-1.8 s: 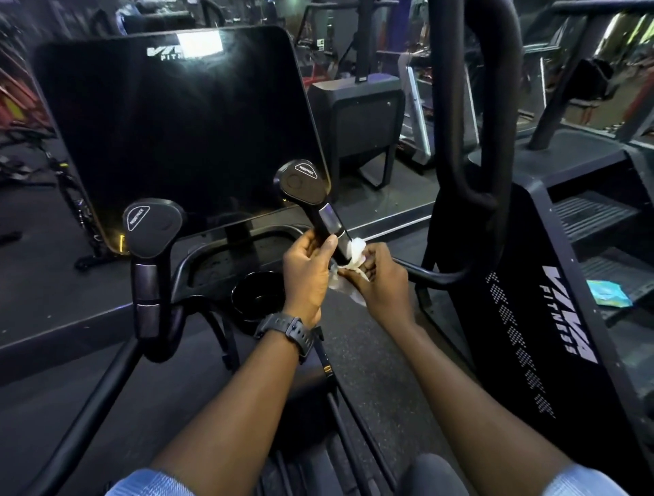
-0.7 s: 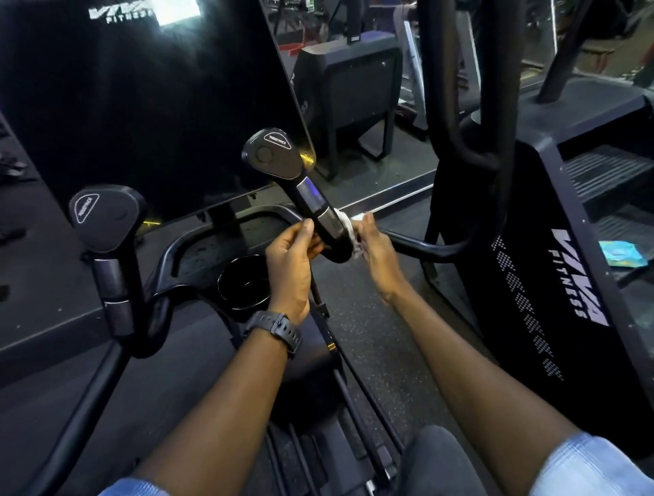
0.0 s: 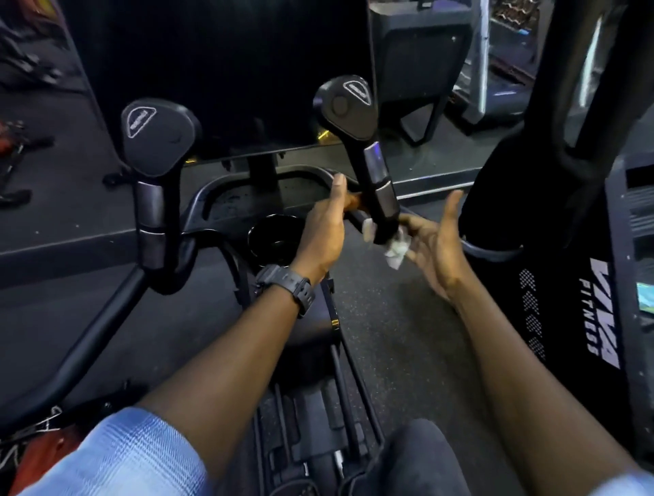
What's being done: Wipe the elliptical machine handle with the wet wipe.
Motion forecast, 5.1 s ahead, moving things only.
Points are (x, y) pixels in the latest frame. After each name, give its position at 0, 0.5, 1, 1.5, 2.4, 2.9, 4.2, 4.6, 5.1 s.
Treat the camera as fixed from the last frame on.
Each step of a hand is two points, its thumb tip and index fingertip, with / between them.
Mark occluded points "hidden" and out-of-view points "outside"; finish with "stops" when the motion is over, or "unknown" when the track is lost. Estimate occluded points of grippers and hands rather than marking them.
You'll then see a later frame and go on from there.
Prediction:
white wet wipe: (394, 248) (369, 238) (392, 240) (384, 197) (347, 221) (355, 233) (378, 111) (333, 61) (299, 101)
left hand: (338, 173)/(376, 202) (346, 167)/(369, 206) (348, 178)/(376, 203) (350, 186)/(367, 187) (308, 217)/(318, 201) (313, 219)/(323, 203) (287, 103)/(321, 118) (276, 103)/(311, 114) (258, 95)/(331, 107)
right hand: (447, 195)/(378, 220) (445, 200)/(363, 220) (435, 215)/(389, 219) (396, 226)/(386, 197) (359, 246)/(364, 243) (376, 250)/(382, 247) (366, 99)/(337, 155) (332, 58)/(313, 89) (289, 104)/(299, 127)

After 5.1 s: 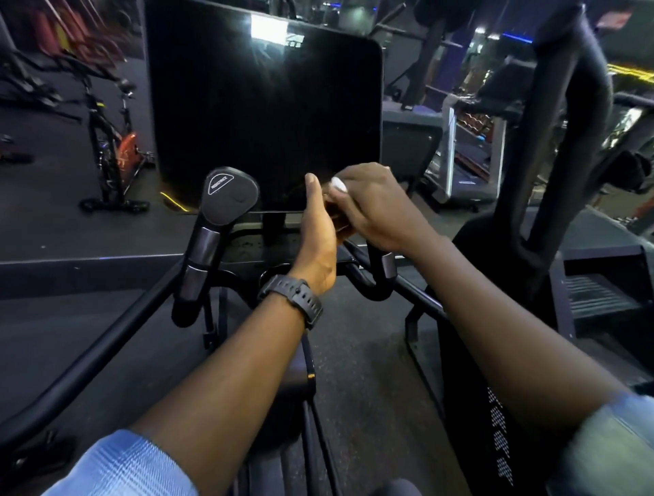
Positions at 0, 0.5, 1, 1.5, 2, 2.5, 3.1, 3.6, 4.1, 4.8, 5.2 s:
white wet wipe: (338, 185) (384, 200) (273, 187) (203, 190) (230, 198) (192, 221) (171, 310) (218, 299) (201, 295) (175, 334) (190, 331)
left hand: (310, 177)/(358, 191) (306, 162)/(361, 183) (263, 108)/(282, 129) (168, 159)/(215, 180) (163, 174)/(205, 187) (122, 238)/(184, 253) (125, 246)/(186, 256) (169, 291)/(191, 284) (168, 293)/(197, 299) (187, 290)/(200, 297) (186, 289)/(194, 301)
right hand: (333, 187)/(332, 202) (395, 212)/(387, 194) (271, 186)/(275, 171) (222, 206)/(211, 193) (253, 209)/(237, 197) (206, 241)/(197, 222) (192, 302)/(192, 292) (239, 296)/(237, 284) (203, 314)/(189, 299) (192, 313)/(173, 304) (201, 318)/(197, 316)

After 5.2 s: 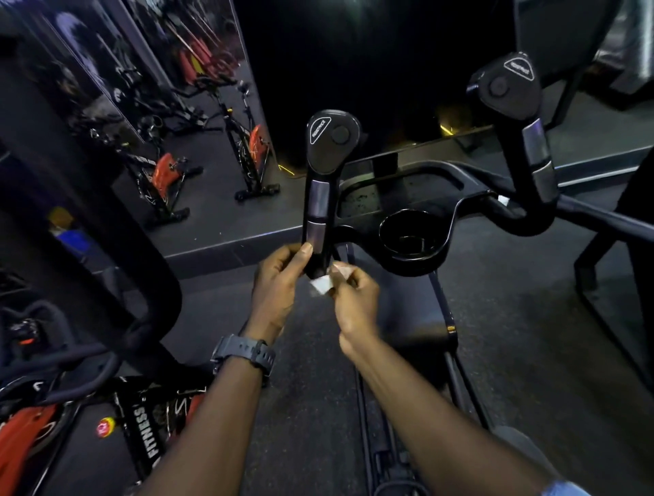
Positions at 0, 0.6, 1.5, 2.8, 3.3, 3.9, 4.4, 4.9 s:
white wet wipe: (323, 283) (299, 206) (343, 208) (321, 122) (321, 134) (333, 134) (452, 239) (437, 248)
left hand: (310, 243)/(320, 254) (292, 217)/(304, 208) (297, 197)/(309, 189) (271, 141)/(317, 175) (269, 146)/(316, 158) (305, 167)/(323, 173) (393, 245)/(386, 225) (403, 212)/(395, 208)
right hand: (330, 271)/(326, 269) (334, 208)/(318, 206) (342, 176)/(316, 182) (326, 167)/(303, 151) (331, 139)/(314, 110) (335, 141)/(329, 125) (459, 243)/(455, 245) (447, 248)/(439, 239)

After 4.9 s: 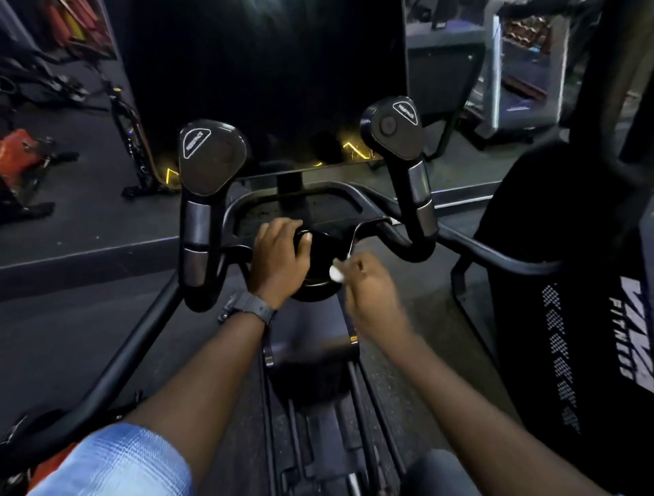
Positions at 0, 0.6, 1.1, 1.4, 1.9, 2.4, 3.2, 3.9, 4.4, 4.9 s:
white wet wipe: (336, 273) (322, 221) (331, 232) (378, 205) (354, 191) (307, 184) (293, 223) (311, 181) (246, 197) (228, 227)
left hand: (304, 235)/(297, 229) (296, 230)/(302, 225) (295, 233)/(300, 223) (298, 234)/(300, 223) (297, 234)/(301, 225) (292, 235)/(296, 231) (282, 228)/(282, 214) (258, 233)/(229, 224) (253, 243)/(222, 227) (235, 229)/(213, 220)
right hand: (345, 274)/(339, 264) (332, 220)/(331, 217) (341, 237)/(339, 227) (384, 206)/(384, 206) (332, 202)/(363, 185) (297, 205)/(298, 203) (300, 225)/(292, 223) (320, 187)/(327, 191) (247, 213)/(242, 214) (241, 246)/(237, 248)

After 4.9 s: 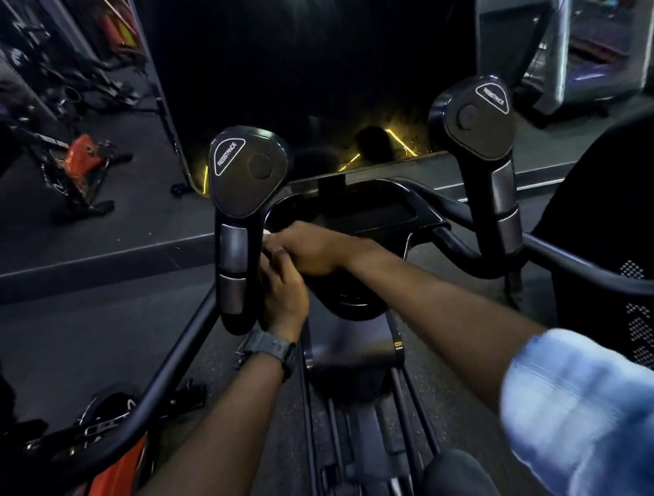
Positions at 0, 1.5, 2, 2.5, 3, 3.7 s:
white wet wipe: (267, 236) (320, 264) (359, 283) (385, 313) (352, 320) (350, 286)
left hand: (274, 242)/(251, 231) (285, 247)/(301, 239) (321, 264)/(341, 265) (325, 275)/(344, 273) (329, 280)/(343, 277) (312, 250)/(330, 245)
right hand: (282, 258)/(277, 259) (336, 300)/(302, 278) (366, 318)/(354, 283) (390, 310)/(397, 287) (363, 301)/(366, 300) (371, 301)/(352, 294)

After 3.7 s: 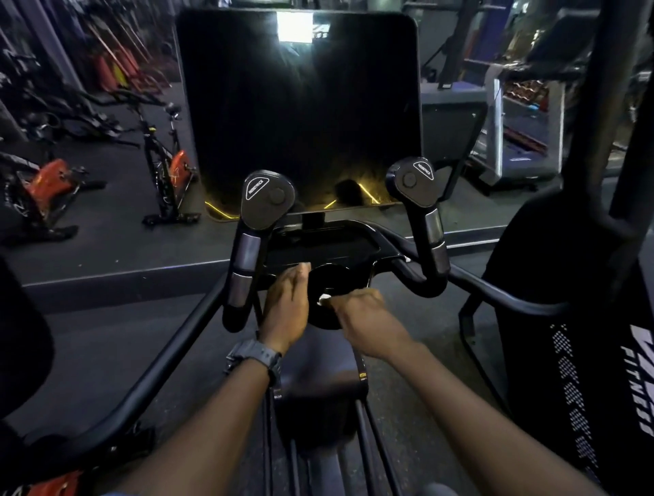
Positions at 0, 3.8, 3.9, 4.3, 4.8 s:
white wet wipe: (325, 299) hidden (347, 195) (325, 197) (288, 188)
left hand: (298, 266)/(311, 265) (300, 200)/(304, 204) (294, 202)/(299, 207) (275, 201)/(276, 207) (208, 200)/(218, 194)

